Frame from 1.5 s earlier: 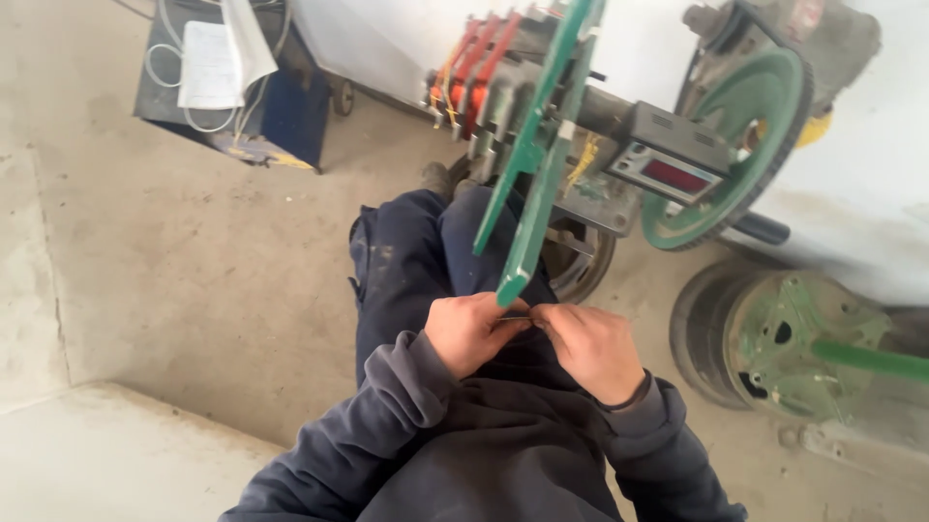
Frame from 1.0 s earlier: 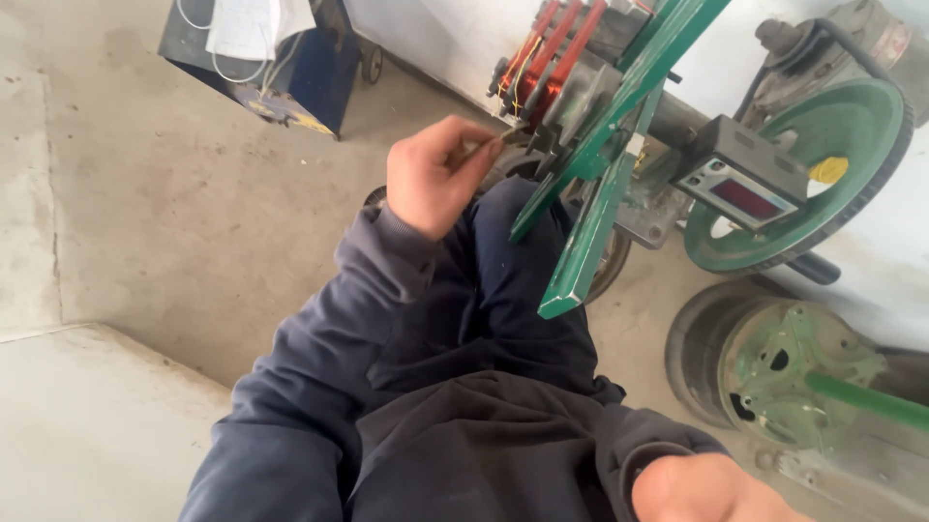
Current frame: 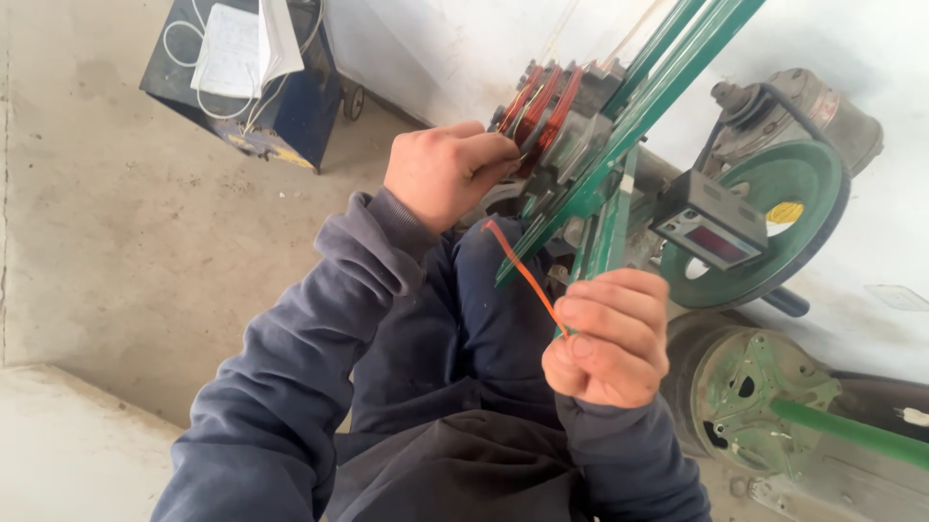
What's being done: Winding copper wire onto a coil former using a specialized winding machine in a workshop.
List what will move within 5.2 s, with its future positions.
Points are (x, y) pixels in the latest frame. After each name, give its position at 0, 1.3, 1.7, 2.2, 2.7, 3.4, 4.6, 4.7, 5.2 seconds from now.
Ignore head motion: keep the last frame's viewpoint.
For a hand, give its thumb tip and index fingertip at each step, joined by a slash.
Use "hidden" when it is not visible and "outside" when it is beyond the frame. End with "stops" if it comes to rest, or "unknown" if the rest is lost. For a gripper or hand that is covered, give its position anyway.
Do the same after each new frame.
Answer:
short orange wire piece: (528, 278) (485, 297) (534, 236) (543, 209) (537, 188) (536, 186) (532, 206) (534, 206) (537, 198)
left hand: (512, 166)/(510, 156) (502, 165)/(512, 149) (506, 150)/(499, 86) (505, 151)/(497, 71) (502, 149)/(500, 83) (503, 149)/(506, 91) (498, 155)/(514, 123) (499, 155)/(516, 128) (501, 161)/(516, 138)
right hand: (556, 331)/(579, 336) (478, 334)/(490, 332) (519, 280)/(535, 281) (522, 245)/(535, 248) (522, 219)/(535, 220) (523, 219)/(538, 217) (524, 246)/(535, 240) (523, 245)/(537, 241) (526, 233)/(538, 231)

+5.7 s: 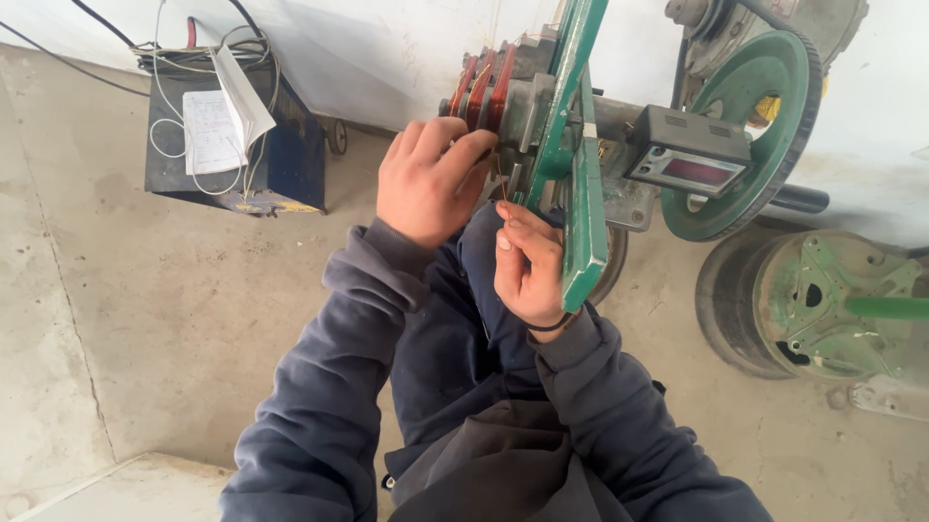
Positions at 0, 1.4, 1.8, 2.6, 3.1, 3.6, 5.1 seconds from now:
thin yellow tie wire: (493, 157) (495, 139) (483, 134) (458, 124) (437, 105) (471, 103) (480, 97)
left hand: (479, 161)/(487, 135) (494, 164)/(493, 145) (480, 153)/(473, 143) (455, 166)/(457, 166) (414, 147)/(404, 125) (463, 133)/(459, 128) (484, 121)/(470, 109)
right hand: (504, 230)/(515, 223) (670, 382)/(684, 388) (508, 129)/(492, 95) (495, 114)/(485, 97) (493, 98)/(488, 81) (510, 99)/(507, 77) (498, 93)/(491, 69)

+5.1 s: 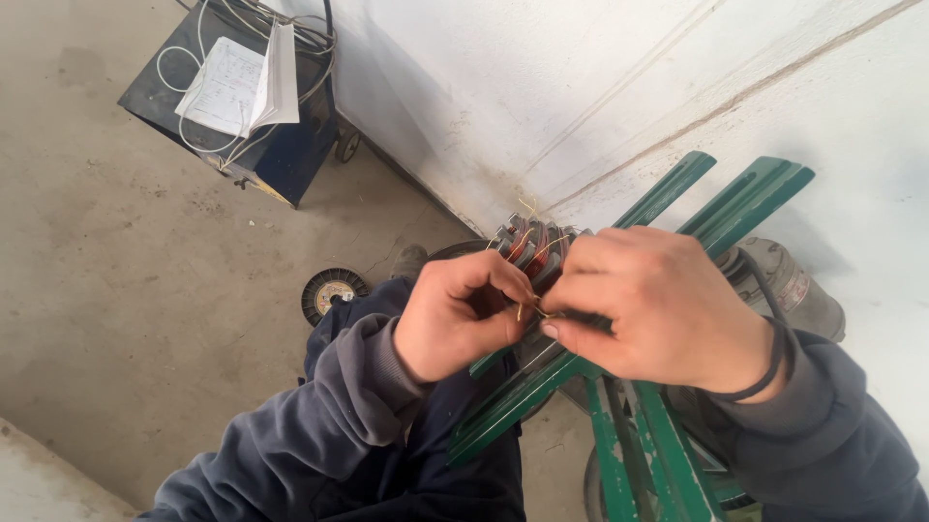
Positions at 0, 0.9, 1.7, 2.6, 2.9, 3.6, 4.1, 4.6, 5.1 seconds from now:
thin yellow tie wire: (534, 307) (539, 290) (548, 299) (547, 281) (539, 289) (521, 299) (530, 290) stops
left hand: (524, 317)/(518, 302) (505, 337)/(512, 333) (524, 331)/(517, 317) (535, 309)/(520, 284) (531, 301)/(520, 273) (510, 303)/(514, 291) (506, 288)/(501, 272) (504, 286)/(519, 290) (510, 297)/(515, 298)
right hand: (554, 328)/(560, 305) (558, 269)/(580, 272) (572, 301)/(582, 293) (576, 259)/(589, 257) (565, 296)/(572, 285) (543, 297)/(540, 274) (548, 316)/(571, 299) (555, 292)/(549, 279) (555, 324)/(543, 263)

